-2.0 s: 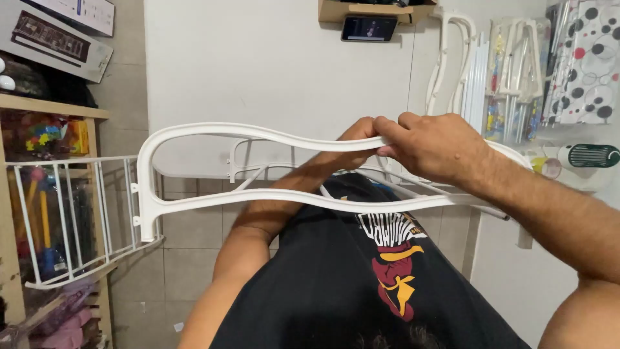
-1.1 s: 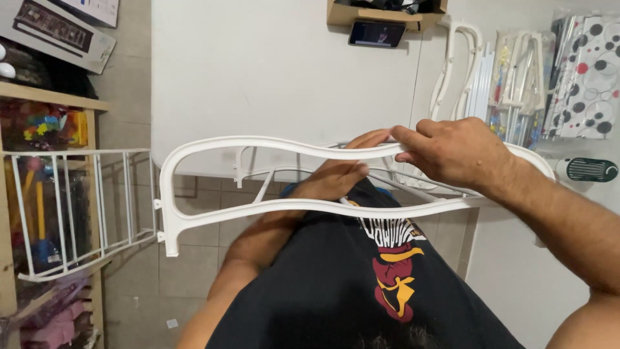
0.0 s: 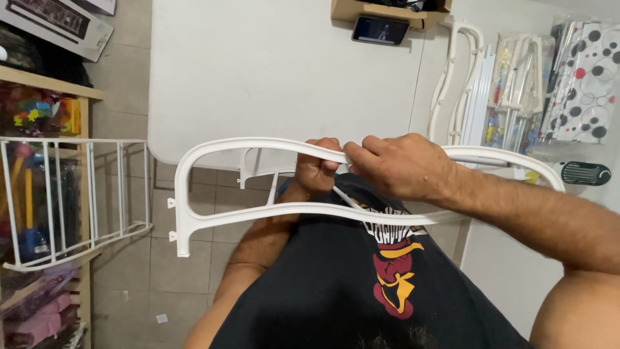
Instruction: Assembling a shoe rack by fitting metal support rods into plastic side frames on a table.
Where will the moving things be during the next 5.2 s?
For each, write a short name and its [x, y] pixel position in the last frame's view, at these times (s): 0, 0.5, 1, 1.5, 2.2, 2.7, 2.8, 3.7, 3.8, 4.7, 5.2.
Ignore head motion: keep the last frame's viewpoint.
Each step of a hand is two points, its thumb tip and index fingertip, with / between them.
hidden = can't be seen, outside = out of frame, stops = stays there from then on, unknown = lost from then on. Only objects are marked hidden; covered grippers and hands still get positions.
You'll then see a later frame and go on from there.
white wavy plastic side frame: [363, 184] [370, 172] [373, 163] [373, 153] [379, 145] [382, 142] [386, 140] [396, 148] [396, 148] [397, 152] [406, 156]
white wavy plastic side frame: [315, 165] [322, 157] [316, 151] [324, 148] [318, 148] [318, 147] [319, 146] [327, 152] [328, 149] [329, 153] [329, 155]
gray metal rod: hidden hidden hidden [254, 114] [253, 112] [251, 118] [251, 118] [262, 138] [261, 137] [259, 132] [269, 137]
gray metal rod: hidden [327, 147] [323, 139] [323, 130] [325, 127] [322, 128] [323, 128] [332, 140] [333, 138] [334, 139] [338, 145]
gray metal rod: hidden hidden hidden [391, 135] [391, 133] [388, 127] [387, 126] [395, 131] [396, 128] [402, 129] [410, 133]
gray metal rod: hidden hidden [448, 148] [453, 145] [448, 146] [447, 135] [447, 131] [460, 129] [462, 126] [464, 127] [467, 128]
gray metal rod: [273, 189] [278, 175] [276, 169] [280, 159] [278, 162] [276, 164] [275, 164] [294, 177] [296, 175] [296, 176] [302, 182]
gray metal rod: [347, 199] [346, 184] [330, 172] hidden hidden hidden hidden [343, 170] [346, 168] [346, 170] [349, 174]
gray metal rod: hidden hidden hidden hidden hidden [487, 183] [489, 177] [482, 169] stops
left hand: [335, 164]/[339, 164] [322, 171]/[323, 149] [371, 197]/[366, 205] [363, 191]/[362, 193] [375, 178]/[382, 185] [273, 168]/[291, 142] [282, 167]/[304, 172] [272, 171]/[278, 175] [238, 147]/[249, 127] [247, 132]/[268, 145] [266, 143]/[286, 143]
right hand: [354, 167]/[344, 146] [361, 152]/[348, 127] [380, 213]/[372, 186] [377, 194]/[376, 179] [386, 183]/[392, 177] [388, 181]/[392, 170] [392, 181]/[400, 168] [381, 184]/[388, 173] [381, 185]/[389, 175] [383, 190]/[388, 178] [392, 192]/[401, 183]

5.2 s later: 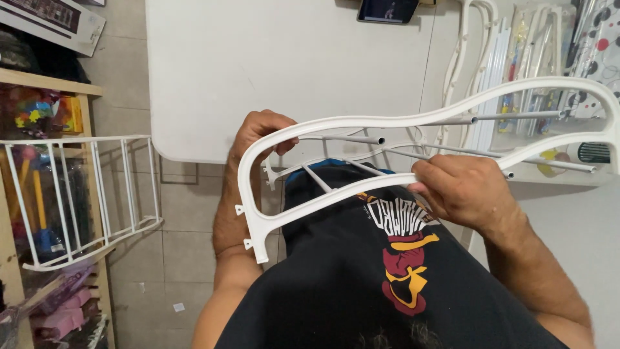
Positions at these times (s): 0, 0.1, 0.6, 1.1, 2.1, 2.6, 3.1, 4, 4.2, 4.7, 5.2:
white wavy plastic side frame: [426, 147] [429, 147] [435, 152] [428, 154] [446, 71] [582, 81] outside [482, 91] [485, 92] [484, 92] [469, 95]
white wavy plastic side frame: [344, 150] [349, 152] [353, 152] [355, 152] [359, 147] [323, 110] [310, 102] [283, 110] stops
gray metal rod: [281, 134] [289, 136] [302, 144] [324, 144] [317, 126] [231, 66] [206, 39] [251, 118] stops
gray metal rod: [354, 139] [357, 141] [366, 143] [370, 142] [378, 135] [317, 80] [283, 59] [296, 127] stops
gray metal rod: [431, 123] [434, 123] [444, 124] [456, 125] [443, 123] [393, 75] [355, 60] [321, 87] stops
gray metal rod: [494, 117] [499, 116] [506, 116] [511, 121] [479, 94] [464, 81] [432, 68] [367, 89] stops
gray metal rod: [317, 179] [322, 182] [329, 185] [330, 187] [343, 182] [273, 121] [241, 96] [256, 142] stops
gray metal rod: [366, 169] [370, 170] [379, 172] [375, 173] [403, 172] [342, 127] [306, 109] [298, 114] stops
gray metal rod: [441, 161] [446, 162] [457, 162] [437, 160] [470, 154] [414, 125] [387, 109] stops
gray metal rod: [509, 157] [514, 156] [519, 153] [518, 150] [515, 146] [479, 130] [451, 121] [445, 122] stops
left hand: [278, 141]/[298, 139] [292, 147]/[296, 146] [289, 163]/[297, 163] [307, 161]/[311, 160] [330, 137]/[322, 146] [224, 46]/[237, 52] [190, 45]/[183, 32] [263, 159]/[262, 163] [274, 158]/[271, 161] [300, 168]/[294, 172] [341, 152]/[339, 151]
right hand: [412, 186]/[421, 176] [416, 188]/[425, 175] [427, 192]/[434, 180] [417, 200]/[432, 176] [367, 7]/outside unknown

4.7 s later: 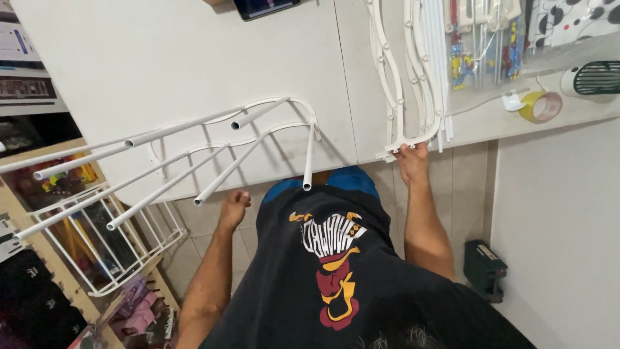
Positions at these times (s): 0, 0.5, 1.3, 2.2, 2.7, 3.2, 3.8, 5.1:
white wavy plastic side frame: [415, 63] [397, 73] [363, 150] stops
gray metal rod: [262, 111] [262, 111] [262, 111] [262, 111] [262, 111] [283, 115] [289, 72] [409, 117]
gray metal rod: [310, 155] [310, 155] [316, 178] [374, 175] [417, 108] hidden hidden hidden
left hand: [247, 193]/[247, 195] [282, 167]/[282, 164] [320, 145]/[316, 145] [320, 150]/[315, 141] [322, 143]/[317, 140] [319, 142]/[301, 127] [315, 138]/[296, 122] [318, 172]/[313, 165]
right hand: [400, 142]/[410, 129] [402, 158]/[409, 167] [318, 149]/[312, 148] [393, 146]/[380, 124] [431, 107]/[439, 94] [284, 132]/[279, 125] [293, 109]/[287, 118] [390, 138]/[391, 131]

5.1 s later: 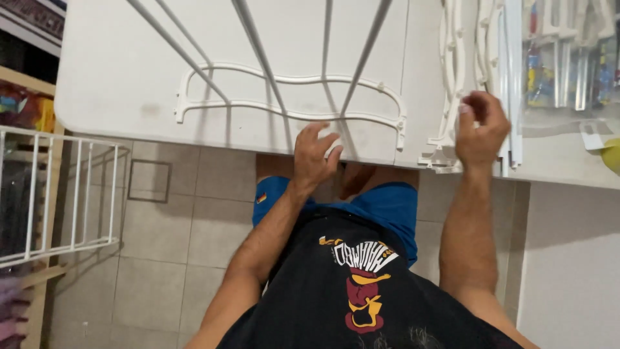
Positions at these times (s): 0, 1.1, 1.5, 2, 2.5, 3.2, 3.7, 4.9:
gray metal rod: [326, 39] [326, 39] [326, 39] [326, 39] [326, 10] outside outside hidden
gray metal rod: [364, 58] [405, 33] outside [515, 43] hidden hidden hidden hidden
left hand: [342, 147]/[338, 137] [356, 145]/[347, 118] [353, 141]/[346, 111] [346, 97]/[335, 80] [340, 101]/[330, 72] [349, 101]/[334, 77] [346, 100]/[332, 75] [292, 135]/[289, 115]
right hand: [463, 106]/[469, 93] [368, 80]/[354, 104] outside [511, 97]/[517, 78] [328, 38]/[315, 47] [349, 18]/[330, 51] outside [287, 91]/[269, 107]

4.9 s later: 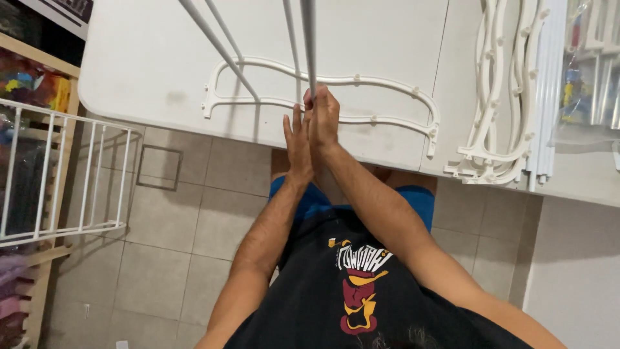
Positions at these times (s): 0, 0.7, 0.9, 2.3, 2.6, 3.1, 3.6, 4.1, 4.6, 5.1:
gray metal rod: [293, 39] [293, 39] [293, 39] [293, 39] [275, 34] [259, 9] [453, 32] [553, 86] hidden hidden
gray metal rod: [221, 50] [221, 50] [221, 50] [221, 50] [221, 50] [221, 50] [221, 50] [221, 50] [221, 50] [241, 63]
left hand: [317, 130]/[316, 109] [330, 140]/[320, 112] [332, 137]/[321, 109] [323, 90]/[307, 64] [317, 92]/[301, 62] [317, 93]/[303, 66] [315, 87]/[302, 64] [317, 103]/[314, 90] [288, 121]/[272, 98] [286, 119]/[268, 97]
right hand: [324, 84]/[302, 99] [319, 86]/[303, 92] [322, 73]/[308, 90] [444, 71]/[444, 58] [279, 49]/[286, 34] [281, 21]/[297, 53] outside/[486, 17] [557, 126]/[563, 105] [293, 96]/[294, 69] [242, 64]/[259, 86]

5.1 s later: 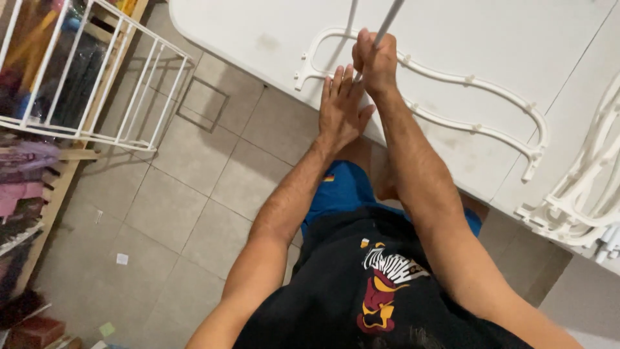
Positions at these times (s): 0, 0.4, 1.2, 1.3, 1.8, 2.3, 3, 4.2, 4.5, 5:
gray metal rod: [352, 15] [352, 15] [352, 15] [352, 15] [352, 15] [352, 15] outside [559, 40] outside outside
gray metal rod: [380, 35] [392, 27] outside [523, 30] outside hidden hidden hidden hidden hidden
left hand: [371, 106]/[361, 76] [371, 106]/[362, 77] [373, 108]/[365, 79] [371, 110]/[365, 80] [370, 111]/[366, 85] [369, 74]/[357, 47] [368, 77]/[353, 42] [371, 71]/[364, 41] stops
right hand: [372, 35]/[369, 64] [355, 41]/[364, 67] outside/[449, 22] outside/[516, 36] outside [454, 74]/[475, 46] outside/[354, 15] [597, 23]/[601, 42] outside outside

